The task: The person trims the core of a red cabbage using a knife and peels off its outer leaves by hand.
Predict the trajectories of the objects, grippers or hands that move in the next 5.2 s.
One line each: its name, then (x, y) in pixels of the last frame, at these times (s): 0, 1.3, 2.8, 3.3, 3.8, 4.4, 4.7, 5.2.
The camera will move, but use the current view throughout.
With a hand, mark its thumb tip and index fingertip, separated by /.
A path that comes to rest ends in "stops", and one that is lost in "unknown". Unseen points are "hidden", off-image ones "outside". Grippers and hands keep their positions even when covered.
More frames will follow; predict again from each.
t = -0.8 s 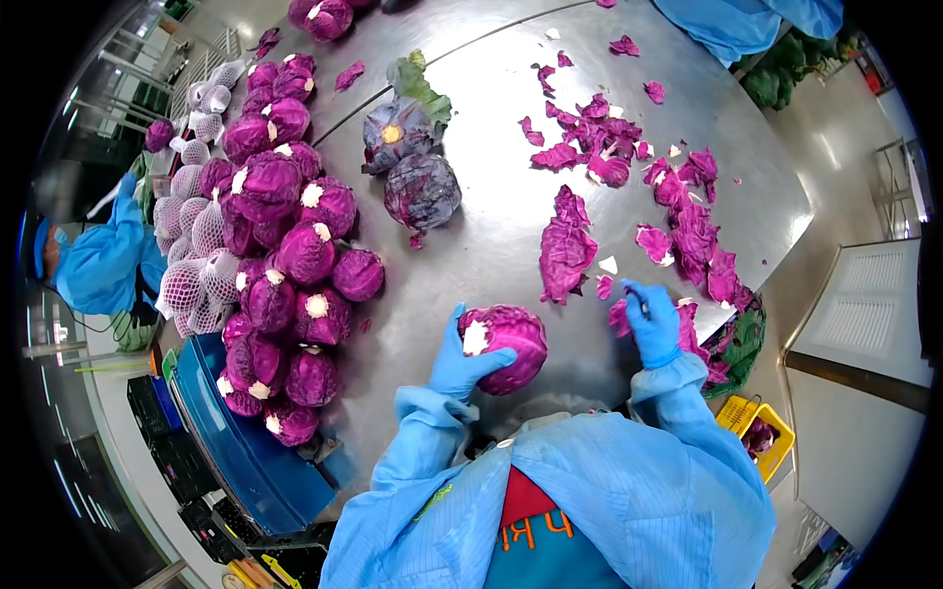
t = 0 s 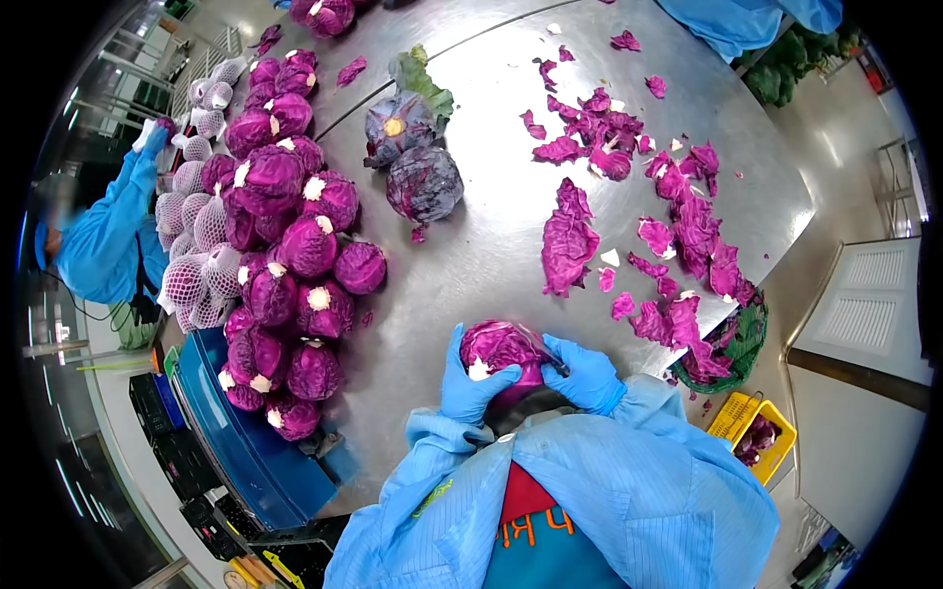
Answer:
red cabbage with white core: (502, 361) (502, 366) (498, 364) (483, 370) (506, 356) (494, 350) stops
small knife with wooden handle: (545, 352) hidden (493, 328) (509, 342) (501, 341) (491, 340) (485, 339) (503, 343)
left hand: (517, 371)/(462, 329) (509, 398)/(471, 324) (497, 396)/(478, 319) (482, 367)/(457, 348) (524, 383)/(457, 315) (499, 377)/(455, 310) (486, 374)/(466, 299) (490, 366)/(463, 301)
right hand: (543, 369)/(544, 338) (565, 312)/(571, 293) (513, 340)/(516, 331) (516, 347)/(519, 341) (529, 376)/(501, 313) (576, 279)/(556, 235) (517, 354)/(473, 330) (508, 274)/(500, 240)

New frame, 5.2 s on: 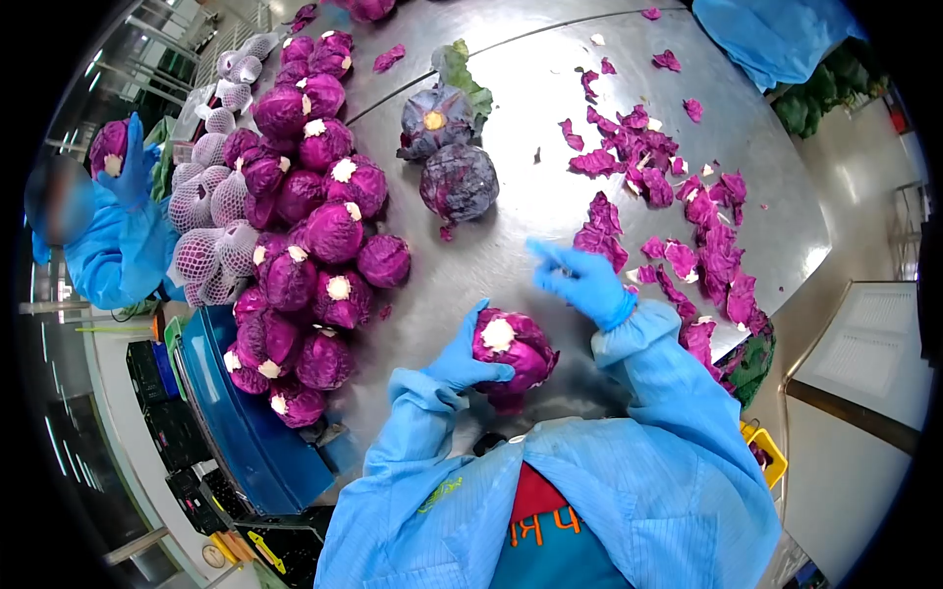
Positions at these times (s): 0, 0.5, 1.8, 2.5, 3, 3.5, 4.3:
red cabbage with white core: (513, 352) (500, 348) (497, 326) (560, 338) (558, 324) (569, 322) (571, 315)
small knife with wooden handle: (527, 352) (540, 357) (615, 273) (592, 315) (572, 348) (569, 340) (565, 326)
large purple cabbage leaf: (600, 239) (600, 239) (645, 272) (663, 240) stops
left hand: (511, 373)/(488, 304) (496, 357)/(488, 304) (476, 339)/(462, 300) (571, 374)/(526, 296) (582, 360)/(528, 283) (587, 353)/(536, 279) (598, 339)/(583, 302)
right hand: (540, 283)/(534, 248) (545, 379)/(536, 344) (596, 268)/(600, 243) (634, 355)/(630, 363) (583, 365)/(600, 360) (598, 293)/(609, 295) (587, 343)/(591, 329)

